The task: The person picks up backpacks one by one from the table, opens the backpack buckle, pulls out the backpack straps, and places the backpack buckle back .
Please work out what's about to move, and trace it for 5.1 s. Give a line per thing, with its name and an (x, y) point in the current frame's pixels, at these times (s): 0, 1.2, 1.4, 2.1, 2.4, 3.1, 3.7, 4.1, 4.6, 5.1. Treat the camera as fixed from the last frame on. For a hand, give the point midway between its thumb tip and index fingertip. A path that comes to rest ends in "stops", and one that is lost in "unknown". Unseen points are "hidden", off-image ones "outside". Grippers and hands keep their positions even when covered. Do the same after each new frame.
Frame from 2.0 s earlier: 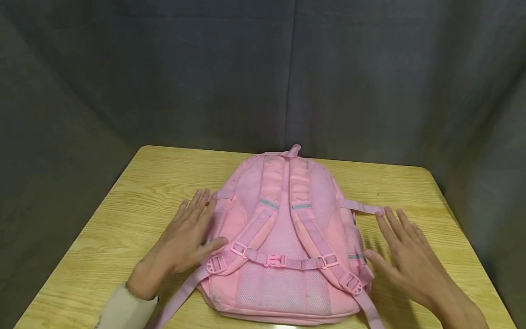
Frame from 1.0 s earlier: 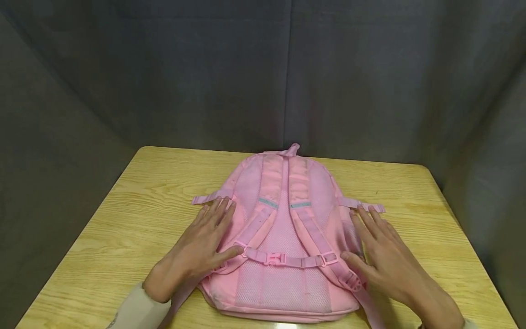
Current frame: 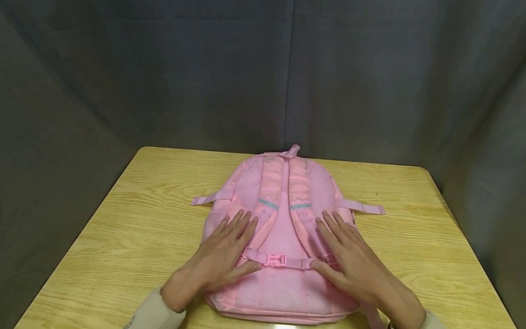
right hand: (313, 237) (287, 252) (285, 253) (285, 257) (286, 257) (281, 261) (282, 263) (284, 260) (284, 256) (284, 253)

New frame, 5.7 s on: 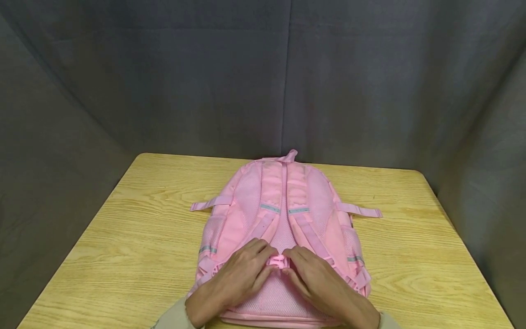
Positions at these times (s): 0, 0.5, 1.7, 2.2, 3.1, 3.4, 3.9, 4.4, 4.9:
left hand: (279, 256) (279, 256) (276, 253) (274, 251) (280, 263) (276, 252) (279, 243) (284, 249) (284, 252)

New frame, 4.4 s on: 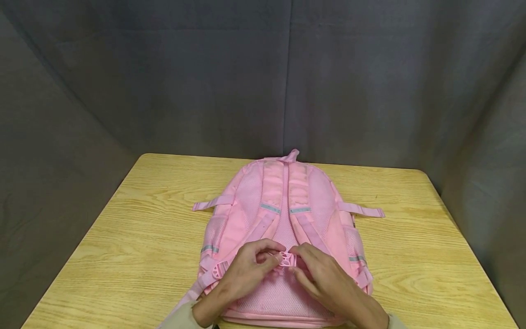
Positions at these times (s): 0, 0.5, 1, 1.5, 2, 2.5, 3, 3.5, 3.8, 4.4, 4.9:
pink backpack chest strap with buckle: (287, 260) (287, 263) (287, 264) (288, 268) (289, 271) stops
left hand: (285, 249) (285, 252) (285, 254) (285, 256) (288, 260) stops
right hand: (290, 255) (289, 259) (296, 258) (297, 261) (295, 264) (296, 264) (295, 265) (296, 263) stops

